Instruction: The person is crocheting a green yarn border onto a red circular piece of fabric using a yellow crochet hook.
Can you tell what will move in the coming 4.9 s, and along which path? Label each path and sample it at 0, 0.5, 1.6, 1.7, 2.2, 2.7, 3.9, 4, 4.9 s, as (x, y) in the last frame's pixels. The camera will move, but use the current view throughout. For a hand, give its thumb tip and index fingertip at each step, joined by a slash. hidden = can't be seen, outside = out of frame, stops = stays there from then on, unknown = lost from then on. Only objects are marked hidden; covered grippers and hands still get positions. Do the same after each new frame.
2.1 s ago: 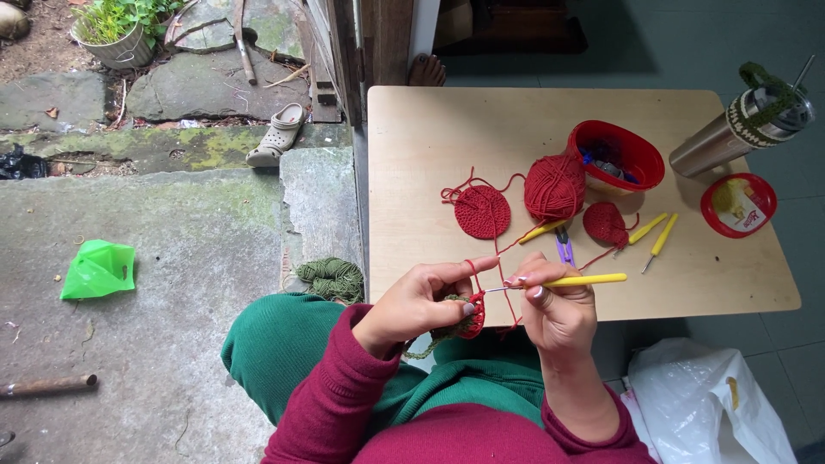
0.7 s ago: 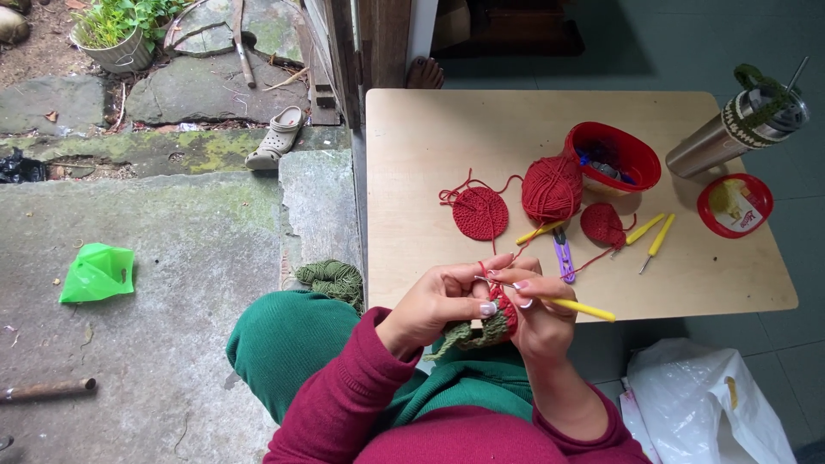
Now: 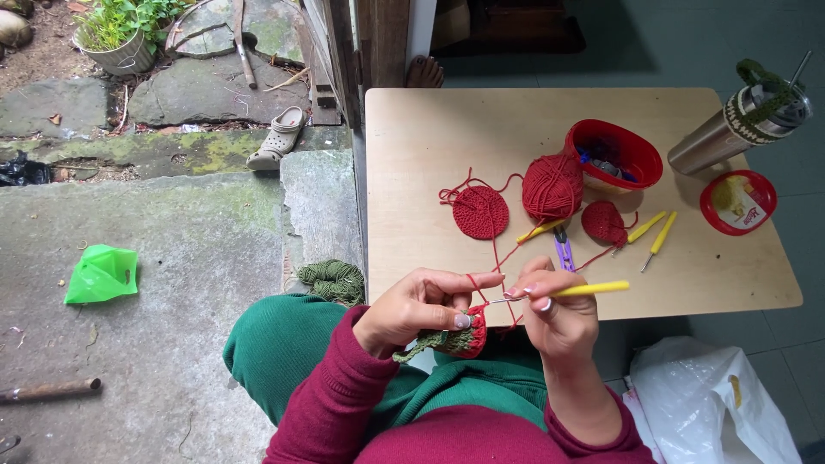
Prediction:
yellow crochet hook: (572, 291) (537, 308) (578, 259) (578, 259) (588, 265) (582, 255) (562, 257) (562, 257) (553, 256)
green crochet piece with red edging: (462, 339) (476, 292) (520, 281) (520, 281) (525, 288) (520, 283) (504, 288) stops
green crochet piece with loop: hidden hidden (453, 292) (460, 293) (461, 313) (468, 293) (451, 281) stops
left hand: (469, 324)/(494, 274) (486, 286)/(494, 271) (449, 276)/(474, 254) (459, 288)/(478, 259) (453, 305)/(477, 290) (462, 294)/(476, 277) (462, 273)/(469, 267) (460, 271)/(467, 266) (468, 274)/(476, 272)
right hand: (539, 299)/(530, 297) (491, 278)/(487, 278) (552, 249)/(546, 246) (551, 251)/(544, 247) (563, 258)/(553, 254) (558, 253)/(546, 247) (526, 262)/(520, 257) (525, 263)/(519, 257) (507, 263)/(504, 258)

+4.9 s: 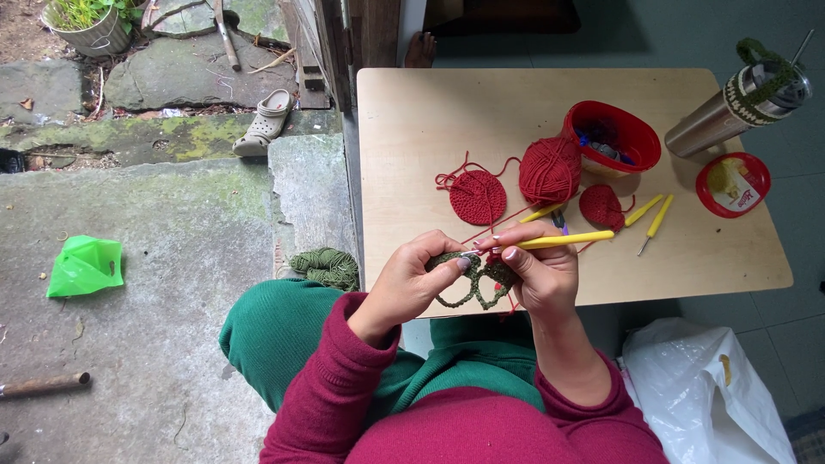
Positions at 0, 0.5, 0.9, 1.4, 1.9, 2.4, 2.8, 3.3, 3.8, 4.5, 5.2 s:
yellow crochet hook: (552, 241) (549, 241) (561, 245) (565, 265) (566, 285) (582, 286) (566, 297) (564, 296) (573, 319) (565, 290) (549, 263)
green crochet piece with red edging: (498, 277) (496, 277) (505, 278) (505, 290) (510, 303) (513, 308) (503, 306) (504, 302) (513, 314) (508, 301) (503, 295)
green crochet piece with loop: (452, 272) (453, 273) (456, 273) (454, 275) (459, 286) (460, 284) (459, 285) (461, 285) (465, 292) (465, 280) (460, 284)
left hand: (465, 261)/(473, 258) (466, 264)/(473, 258) (469, 268)/(477, 251) (465, 279)/(468, 261) (466, 270)/(470, 272) (463, 265)/(470, 271) (467, 266)/(468, 273) (466, 267)/(468, 276) (470, 272)/(477, 282) (469, 269)/(474, 270) (471, 279)/(490, 223)
right hand: (505, 249)/(502, 244) (500, 251)/(494, 245) (518, 249)/(514, 244) (509, 269)/(504, 264) (502, 284)/(501, 285) (511, 287)/(509, 286) (497, 289)/(498, 287) (498, 282)/(498, 282) (500, 299)/(499, 302) (501, 282)/(501, 277) (498, 273)/(498, 261)

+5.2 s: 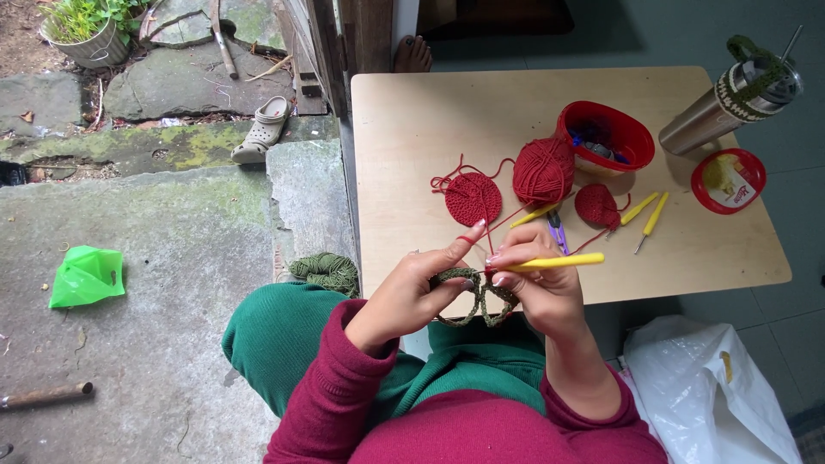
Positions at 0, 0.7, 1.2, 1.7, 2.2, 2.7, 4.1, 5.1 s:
yellow crochet hook: (544, 263) (531, 245) (509, 255) (532, 242) (527, 247) (545, 242) (517, 238) (515, 236)
green crochet piece with red edging: (499, 296) (496, 294) (479, 284) (487, 281) (495, 309) (508, 289) (491, 287) (489, 287)
green crochet piece with loop: (456, 286) (453, 290) (454, 280) (454, 281) (459, 303) (477, 285) (449, 273) (448, 273)
left hand: (467, 281)/(484, 225) (465, 290)/(478, 220) (456, 281)/(479, 228) (447, 250)/(449, 223) (450, 248)/(463, 250) (471, 282)/(471, 279) (465, 274)/(479, 243) (465, 274)/(478, 240)
right hand: (494, 274)/(493, 262) (489, 266)/(485, 257) (470, 268)/(466, 261) (496, 256)/(489, 250) (496, 270)/(487, 265) (504, 260)/(496, 253) (483, 251)/(480, 243) (481, 249)/(475, 242)

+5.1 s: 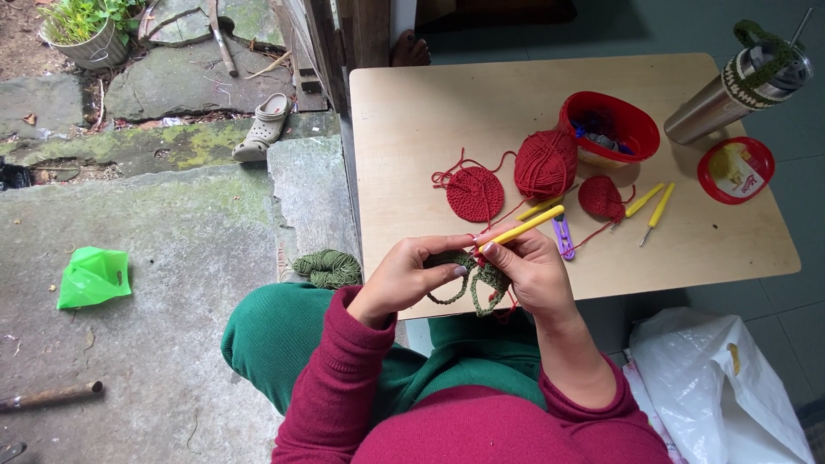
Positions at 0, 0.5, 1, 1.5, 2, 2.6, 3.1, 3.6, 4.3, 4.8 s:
yellow crochet hook: (516, 231) (518, 259) (520, 262) (544, 262) (572, 258) (561, 255) (555, 255) (546, 257) (527, 257) (554, 272)
green crochet piece with red edging: (490, 282) (482, 284) (484, 283) (495, 284) (515, 283) (511, 280) (508, 277) (500, 277) (493, 266) (478, 278)
green crochet piece with loop: (449, 269) (445, 261) (443, 257) (448, 260) (467, 256) (462, 254) (459, 250) (453, 251) (454, 261) (449, 264)
left hand: (466, 269)/(478, 235) (462, 263)/(469, 234) (454, 249)/(461, 229) (457, 249)/(466, 229) (474, 247)/(483, 223) (467, 242)/(476, 217) (479, 244)/(477, 221) (467, 242)/(468, 215) (470, 252)/(460, 201) (462, 255)/(455, 201)
right hand: (482, 245)/(476, 237) (474, 257)/(473, 248) (479, 255)/(479, 248) (502, 255)/(499, 251) (539, 252)/(535, 249) (521, 250)/(520, 248) (513, 247)/(513, 245) (499, 248)/(502, 244) (496, 254)/(498, 247) (523, 272)/(514, 261)

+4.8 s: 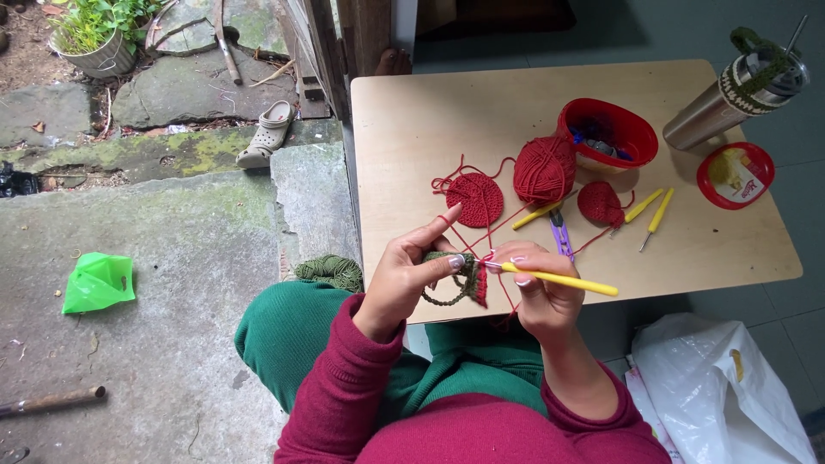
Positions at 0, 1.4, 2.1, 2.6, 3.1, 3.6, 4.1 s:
yellow crochet hook: (552, 277) (554, 323) (554, 253) (544, 256) (539, 259) (536, 259) (536, 267)
green crochet piece with red edging: (477, 284) (497, 293) (498, 299) (502, 294) (489, 279) (493, 288) (471, 257)
green crochet piece with loop: (449, 269) (479, 297) (463, 288) (462, 286) (458, 279) (462, 285) (457, 273)
left hand: (461, 261)/(454, 207) (479, 310)/(484, 224) (470, 278)/(486, 228) (482, 283)/(483, 230) (474, 282)/(472, 224) (483, 293)/(485, 234) (478, 276)/(475, 220)
right hand: (520, 278)/(512, 266) (514, 328)/(521, 310) (544, 264)/(534, 257) (532, 262)/(522, 258) (506, 262)/(512, 253) (507, 264)/(512, 257) (503, 267)/(506, 262)

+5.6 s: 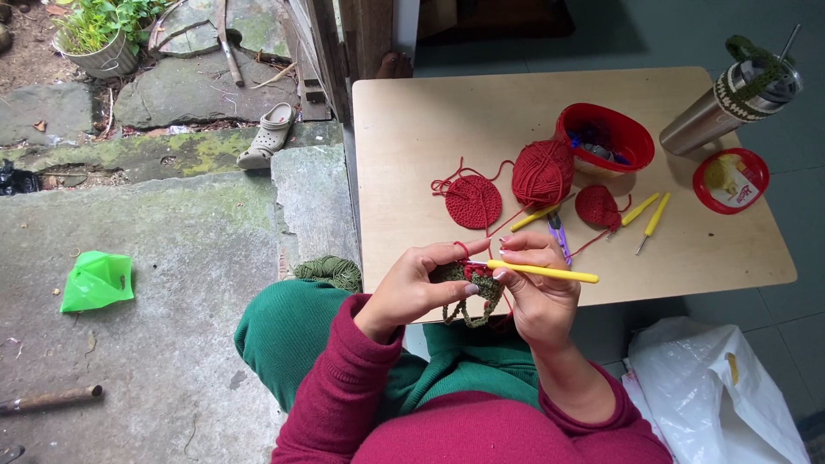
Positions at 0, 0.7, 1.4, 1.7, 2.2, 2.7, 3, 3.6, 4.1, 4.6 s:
yellow crochet hook: (534, 269) (534, 264) (536, 251) stops
green crochet piece with red edging: (483, 285) (483, 277) (483, 267) (494, 269) stops
left hand: (477, 295)/(485, 251) (486, 285)/(483, 226) (479, 275)/(479, 220) (487, 281)/(484, 226) (494, 283)/(487, 228) (488, 284)/(484, 230) (485, 283)/(483, 229) (486, 285)/(484, 229) (486, 284)/(478, 218) (489, 283)/(481, 214)
right hand: (499, 265)/(507, 254) (502, 259)/(510, 248) (506, 249)/(511, 242) (512, 252)/(517, 245) stops

